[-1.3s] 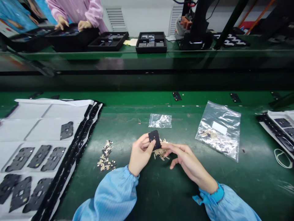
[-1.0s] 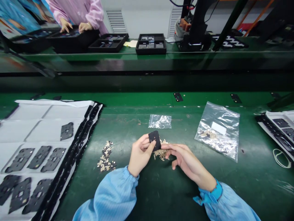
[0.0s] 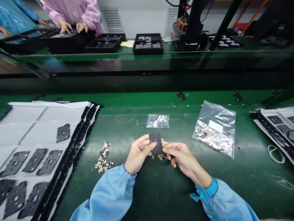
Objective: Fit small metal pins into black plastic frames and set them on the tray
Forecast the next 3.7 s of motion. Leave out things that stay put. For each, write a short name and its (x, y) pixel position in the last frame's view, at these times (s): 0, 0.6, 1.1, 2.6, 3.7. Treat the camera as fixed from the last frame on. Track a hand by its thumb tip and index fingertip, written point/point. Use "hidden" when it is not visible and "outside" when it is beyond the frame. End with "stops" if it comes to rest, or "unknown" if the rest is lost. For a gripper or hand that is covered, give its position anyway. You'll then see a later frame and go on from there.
black plastic frame: (156, 144) (155, 142) (157, 146) (161, 93) (176, 97)
left hand: (157, 143)/(157, 136) (156, 141)/(158, 137) (159, 147)/(161, 143) (147, 141)/(147, 127) (85, 87)/(82, 87)
right hand: (163, 149)/(162, 151) (168, 143)/(162, 145) (164, 149)/(160, 147) (161, 100)/(158, 99) (186, 127)/(186, 124)

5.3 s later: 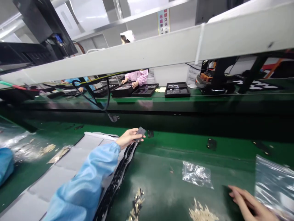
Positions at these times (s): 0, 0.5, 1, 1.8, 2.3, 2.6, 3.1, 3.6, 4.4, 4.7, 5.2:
black plastic frame: (141, 132) outside outside outside outside outside outside outside outside stops
left hand: (143, 136)/(143, 133) outside outside outside outside outside outside outside outside outside outside
right hand: (234, 196)/(231, 189) outside outside outside outside outside outside outside outside outside outside

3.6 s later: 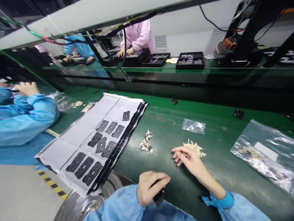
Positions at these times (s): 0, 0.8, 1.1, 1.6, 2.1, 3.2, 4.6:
black plastic frame: (159, 196) (185, 146) (184, 146) (184, 147) (184, 147) (184, 146) (186, 149)
small metal pin piece: (177, 167) (196, 145) (194, 145) (192, 146) (193, 148) (194, 146) (200, 143)
left hand: (164, 185)/(171, 179) (196, 147)/(195, 147) (195, 147)/(194, 149) (193, 148)/(193, 152) (193, 149)/(194, 152) (193, 148)/(193, 148) (191, 149)/(191, 151)
right hand: (175, 151)/(171, 152) (201, 143)/(197, 145) (198, 145)/(195, 145) (196, 148)/(193, 149) (196, 148)/(193, 150) (198, 147)/(194, 146) (202, 143)/(202, 145)

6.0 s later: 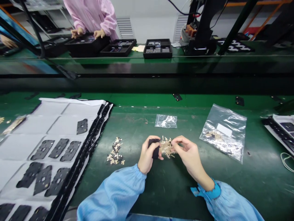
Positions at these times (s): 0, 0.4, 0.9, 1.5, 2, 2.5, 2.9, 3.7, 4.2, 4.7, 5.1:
black plastic frame: (154, 148) (155, 137) (157, 138) (158, 139) (161, 141) (163, 144) (162, 143) (169, 147) (168, 150) (169, 149) (170, 152)
small metal pin piece: (171, 142) (162, 143) (163, 143) hidden hidden hidden hidden hidden hidden hidden hidden
left hand: (160, 143)/(161, 140) (157, 137)/(155, 133) (160, 139)/(158, 134) (161, 140)/(159, 135) (163, 142)/(162, 136) (164, 143)/(163, 137) (163, 142)/(162, 136) (164, 147)/(164, 141) (166, 150)/(169, 151) (166, 152)/(169, 152) (172, 155)/(174, 143)
right hand: (171, 143)/(172, 145) (171, 144)/(164, 145) (170, 144)/(163, 144) (172, 145)/(166, 145) (170, 146)/(167, 147) (169, 149)/(168, 150) (169, 148)/(169, 149) (171, 147)/(170, 146) (174, 150)/(168, 153) (175, 151)/(168, 151) (172, 145)/(169, 147)

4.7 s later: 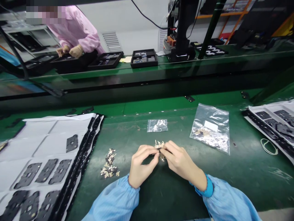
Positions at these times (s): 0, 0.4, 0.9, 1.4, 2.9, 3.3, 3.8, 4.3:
black plastic frame: (157, 151) (156, 153) (157, 108) hidden (176, 101) stops
large clear zip bag with white label: (211, 128) (211, 128) (211, 128) (205, 130) (192, 134) (196, 137) (206, 139) (209, 133)
left hand: (158, 155)/(160, 154) (163, 157)/(164, 145) (157, 111)/(156, 111) (171, 99)/(166, 99) (188, 119)/(186, 121) (194, 126)/(192, 128) (216, 135)/(212, 130) (222, 131)/(215, 128)
right hand: (166, 153)/(160, 154) (162, 147)/(159, 150) (191, 125)/(189, 118) (227, 112)/(228, 109) (213, 139)/(215, 127) (224, 134)/(220, 133) (231, 133)/(231, 127) (229, 138)/(228, 126)

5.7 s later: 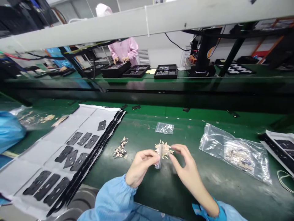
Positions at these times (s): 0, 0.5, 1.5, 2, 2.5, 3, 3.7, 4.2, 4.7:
small clear bag of dark and tan parts: (158, 157) (128, 157) (110, 154) (115, 144) (116, 144) (117, 145) (117, 147) stops
left hand: (160, 157)/(159, 160) (130, 157)/(132, 163) (110, 149)/(108, 152) (106, 147)/(104, 149) (112, 148)/(118, 144) (112, 148)/(119, 141) (115, 151)/(120, 139) (117, 150)/(122, 140) (121, 150)/(123, 141)
right hand: (169, 155)/(169, 150) (131, 160)/(127, 165) (122, 146)/(123, 148) (124, 137)/(126, 137) (122, 139)/(126, 140) (123, 140)/(128, 141) (122, 143)/(128, 144) (120, 145)/(126, 146) (120, 144)/(126, 143)

